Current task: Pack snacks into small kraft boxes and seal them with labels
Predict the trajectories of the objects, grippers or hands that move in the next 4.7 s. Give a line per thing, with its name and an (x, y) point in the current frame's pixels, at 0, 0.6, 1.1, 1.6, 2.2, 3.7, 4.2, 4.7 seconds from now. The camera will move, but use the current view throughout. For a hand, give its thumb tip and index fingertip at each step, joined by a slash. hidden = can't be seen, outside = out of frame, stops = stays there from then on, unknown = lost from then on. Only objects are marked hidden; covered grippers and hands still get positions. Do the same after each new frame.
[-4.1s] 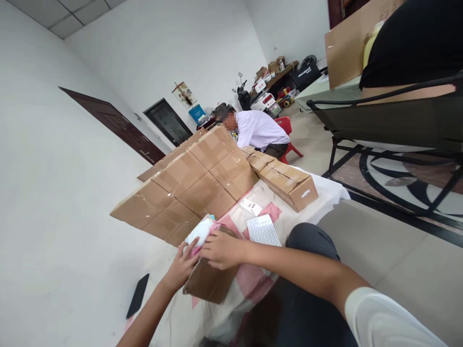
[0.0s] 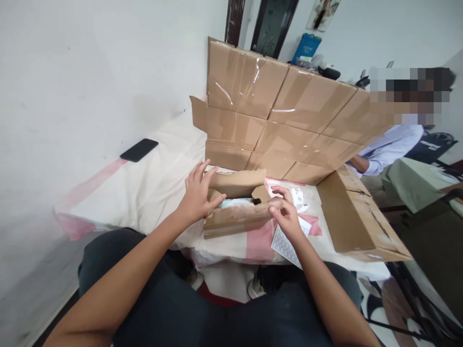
left hand: (223, 192)/(218, 171) (227, 219)/(236, 201) (225, 220)/(235, 202) (225, 219)/(235, 202) (226, 219)/(239, 200) unknown
right hand: (269, 205)/(269, 203) (311, 190)/(304, 197) (301, 199)/(303, 203) (302, 205)/(308, 205) (302, 204)/(314, 210) (300, 201)/(303, 213) (300, 204)/(301, 214) (299, 206)/(297, 213)

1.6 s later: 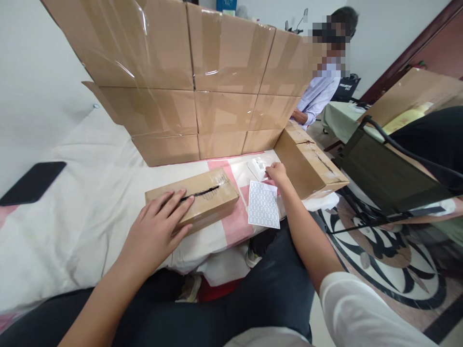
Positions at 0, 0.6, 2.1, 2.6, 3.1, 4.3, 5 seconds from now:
long kraft box with torn flaps: (192, 201) (192, 207) hidden hidden (175, 221) (186, 198) (188, 208)
right hand: (266, 171)/(270, 170) (265, 171)/(276, 173) (262, 169)/(267, 179) (263, 172)/(266, 181) (262, 174)/(262, 182) (239, 181)/(235, 183) (233, 205)/(224, 197)

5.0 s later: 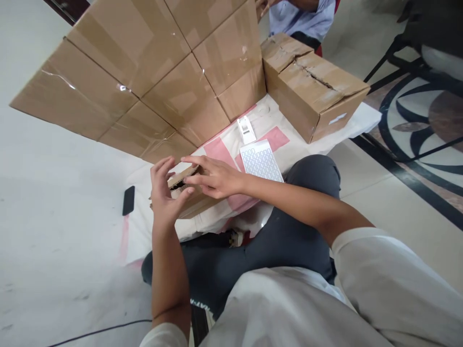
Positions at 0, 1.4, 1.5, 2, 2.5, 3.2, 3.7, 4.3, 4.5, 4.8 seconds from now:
sheet of blue-bordered labels: (261, 163) (261, 163) (261, 163) (261, 163) (261, 163) (257, 169) (260, 167) (260, 167) (260, 168) (254, 170)
left hand: (195, 188)/(175, 159) (198, 179)/(195, 175) (200, 179)/(196, 175) (198, 170)/(194, 163) (235, 210)/(239, 208) (251, 205)/(253, 192) stops
right hand: (204, 183)/(183, 183) (202, 185)/(187, 158) (201, 185)/(187, 158) (205, 174)/(193, 155) (255, 152)/(253, 147) (252, 159)/(248, 155) (257, 158)/(255, 156) (255, 157)/(255, 149) (253, 160)/(253, 150) (250, 158)/(249, 156)

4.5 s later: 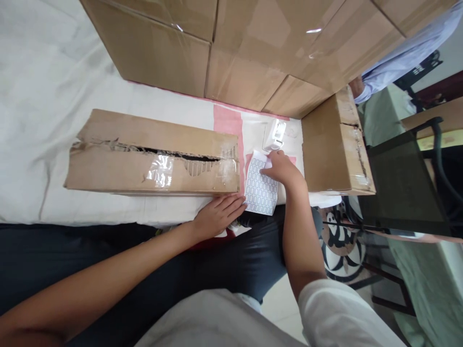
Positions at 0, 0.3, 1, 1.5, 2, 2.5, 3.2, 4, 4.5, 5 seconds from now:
sheet of blue-bordered labels: (261, 184) (260, 184) (264, 217) (259, 220) (260, 219) (258, 222) (254, 221) (258, 205) (274, 178) (276, 188)
left hand: (231, 216)/(244, 205) (231, 217)/(245, 206) (250, 212)/(252, 191) (249, 207)/(252, 198) (248, 206)/(250, 204) (255, 209)/(249, 206) (246, 205)/(242, 210) (242, 204)/(240, 210) (239, 207)/(237, 215) (234, 214)/(231, 221)
right hand: (261, 172)/(265, 161) (265, 170)/(263, 166) (258, 200)/(266, 204) (255, 207)/(260, 212) (256, 205)/(258, 213) (257, 206)/(258, 213) (256, 210)/(250, 218) (268, 193)/(265, 197) (284, 157)/(281, 149) (266, 180)/(261, 175)

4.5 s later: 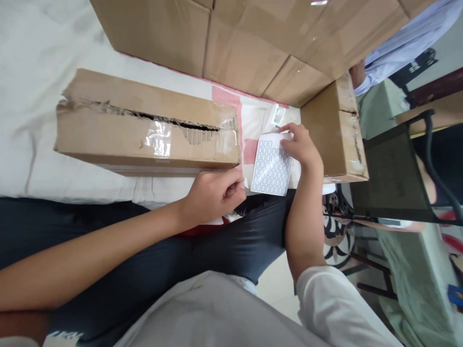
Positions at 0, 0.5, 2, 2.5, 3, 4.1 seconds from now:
long kraft box with torn flaps: (150, 125) (150, 125) (156, 137) (376, 238) (389, 261) hidden
left hand: (238, 184)/(236, 192) (235, 184)/(231, 191) (82, 63)/(92, 91) (97, 75)/(117, 88) (177, 142)/(174, 141) (68, 9)/(88, 27)
right hand: (283, 143)/(280, 134) (267, 153)/(262, 151) (192, 169)/(228, 107) (360, 269)/(404, 228) (376, 264)/(412, 282) (278, 136)/(289, 142)

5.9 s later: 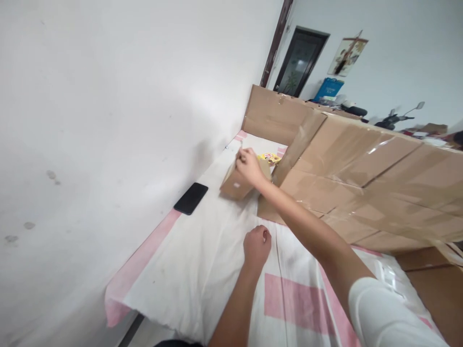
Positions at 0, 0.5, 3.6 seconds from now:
small open kraft box: (242, 178) (226, 192) (229, 196)
yellow snack box: (269, 158) (269, 158) (236, 191)
left hand: (264, 234)/(268, 237) (249, 228)/(254, 228) (239, 196)/(224, 192)
right hand: (238, 163)/(233, 156) (242, 206)/(246, 184) (240, 212)/(243, 190)

